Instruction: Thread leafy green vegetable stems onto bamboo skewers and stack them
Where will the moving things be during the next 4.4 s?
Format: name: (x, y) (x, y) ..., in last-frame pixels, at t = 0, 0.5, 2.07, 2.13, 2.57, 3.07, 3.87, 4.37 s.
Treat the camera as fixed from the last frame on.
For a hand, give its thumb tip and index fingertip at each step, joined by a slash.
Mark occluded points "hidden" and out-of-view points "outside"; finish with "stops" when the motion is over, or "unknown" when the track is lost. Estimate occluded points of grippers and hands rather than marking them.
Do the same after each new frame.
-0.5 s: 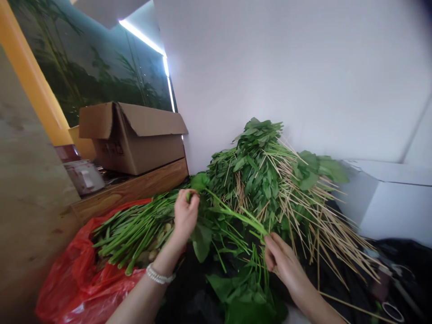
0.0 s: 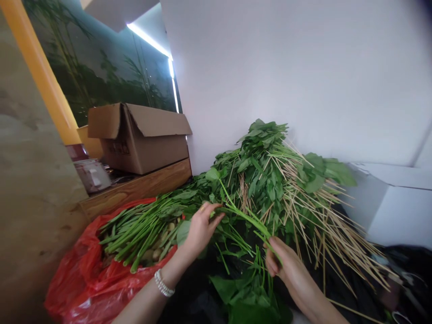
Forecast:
leafy green vegetable stem: (250, 220) (248, 227) (258, 215) (260, 216) (248, 230) hidden hidden hidden
leafy green vegetable stem: hidden hidden hidden hidden hidden hidden (156, 177) (275, 228)
left hand: (220, 212)/(222, 207) (226, 218)/(228, 219) (207, 199)/(212, 197) (223, 211)/(226, 207) (236, 220)/(244, 220) unknown
right hand: (270, 236)/(269, 255) (265, 239)/(264, 258) (275, 234)/(277, 254) (276, 233)/(274, 251) (263, 245)/(259, 260) (264, 245)/(253, 251) (260, 250)/(250, 257) (266, 240)/(258, 239)

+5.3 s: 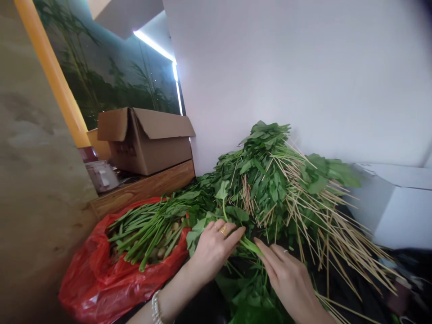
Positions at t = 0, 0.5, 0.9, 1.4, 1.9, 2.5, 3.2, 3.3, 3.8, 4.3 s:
leafy green vegetable stem: (248, 245) (248, 244) (250, 245) (256, 229) (259, 233) (257, 243) (260, 235) (258, 236) (255, 245) (263, 239)
left hand: (238, 240)/(245, 229) (233, 243)/(236, 217) (236, 244)/(236, 238) (183, 192)/(184, 196) (221, 218)/(224, 219) (233, 231)/(235, 233) (197, 192)/(201, 201) (209, 200)/(213, 206) (224, 230)/(229, 227) (225, 202)/(225, 210)
right hand: (264, 257)/(254, 241) (260, 256)/(255, 241) (262, 255)/(257, 241) (264, 245)/(263, 257) (265, 242)/(269, 262) (262, 248)/(257, 246) (264, 245)/(268, 261) (263, 248)/(267, 265) (260, 253)/(264, 270) (270, 243)/(269, 260)

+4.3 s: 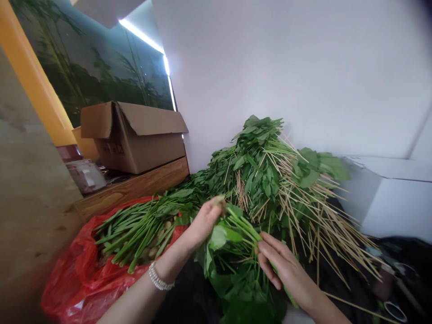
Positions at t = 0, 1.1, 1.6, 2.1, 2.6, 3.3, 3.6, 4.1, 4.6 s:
leafy green vegetable stem: (253, 235) (192, 246) hidden hidden hidden hidden hidden hidden hidden
long thick leafy green stem: hidden hidden hidden hidden (200, 204) (254, 217) (268, 208) (266, 212) (259, 217)
short leafy green stem: hidden hidden hidden hidden (195, 197) (201, 204) (184, 206) (194, 236) (194, 236)
left hand: (216, 199)/(215, 207) (195, 230)/(205, 237) (124, 239)/(127, 234) unknown
right hand: (260, 239)/(260, 256) (257, 243)/(248, 254) (256, 244)/(247, 256) (255, 244)/(247, 256) (254, 244)/(243, 252) (261, 235)/(256, 239) (280, 229)/(277, 241) (276, 228)/(274, 242) (266, 234)/(265, 249)

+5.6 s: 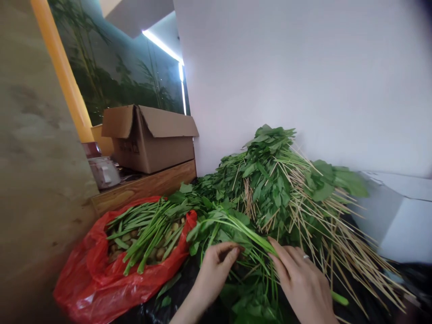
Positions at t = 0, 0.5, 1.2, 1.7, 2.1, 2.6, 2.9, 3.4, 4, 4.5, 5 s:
long thick leafy green stem: (263, 243) (258, 249) (253, 251) (261, 237) (258, 241) (261, 242) (254, 245) (271, 233) (269, 239) (273, 235) (267, 237)
left hand: (239, 248)/(244, 251) (230, 239)/(235, 232) (221, 227)/(226, 231) (157, 193)/(156, 185) (218, 218)/(222, 206) (221, 231)/(222, 231) (212, 202)/(214, 205) (241, 231)/(242, 223) (252, 249)/(250, 250) (201, 190)/(207, 196) (232, 212)/(235, 211)
right hand: (272, 259)/(269, 239) (267, 262)/(263, 243) (264, 266)/(261, 253) (275, 252)/(272, 261) (272, 257)/(268, 258) (273, 255)/(270, 258) (266, 251)/(263, 260) (276, 248)/(287, 269) (273, 246)/(271, 258) (280, 243)/(276, 256) (278, 247)/(275, 255)

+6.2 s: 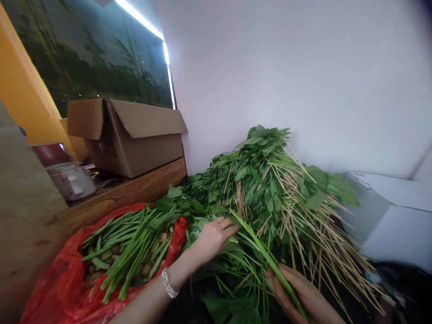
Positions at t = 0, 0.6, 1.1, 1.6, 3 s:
long thick leafy green stem: (267, 257) (271, 255) (261, 255) (277, 250) (280, 248)
short leafy green stem: (193, 254) (193, 254) (193, 254) (193, 254) (217, 216)
right hand: (274, 263)/(267, 277) (280, 262)/(274, 275) (270, 261)/(262, 279) (287, 259)/(285, 281) (278, 273)/(268, 272)

